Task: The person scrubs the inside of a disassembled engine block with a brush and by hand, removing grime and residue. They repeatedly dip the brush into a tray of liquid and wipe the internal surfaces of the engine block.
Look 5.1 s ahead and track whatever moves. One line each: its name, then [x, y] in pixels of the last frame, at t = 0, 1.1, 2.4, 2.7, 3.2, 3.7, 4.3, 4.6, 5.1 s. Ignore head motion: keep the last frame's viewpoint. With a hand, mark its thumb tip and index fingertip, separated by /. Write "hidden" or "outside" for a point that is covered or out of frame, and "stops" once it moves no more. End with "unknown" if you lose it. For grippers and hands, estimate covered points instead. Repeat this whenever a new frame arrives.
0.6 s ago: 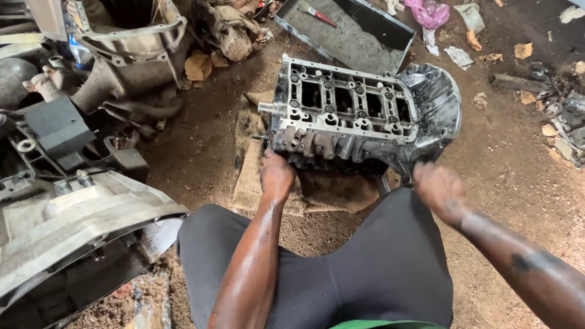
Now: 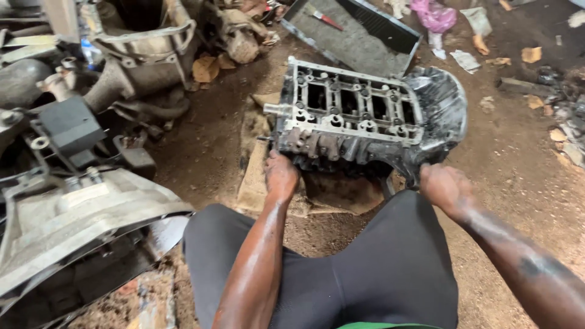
small brush with pink-red handle: hidden [364, 180] [364, 179] [363, 173] [363, 175] [372, 170] [374, 177] [394, 200] [372, 196]
right hand: [425, 167]/[429, 170] [365, 181]/[363, 182] [367, 181]/[365, 179] [365, 184]/[361, 179] [364, 177]/[362, 177] [374, 167]/[374, 172] [378, 175]/[381, 173] [393, 176]/[390, 177] [387, 170]/[384, 173]

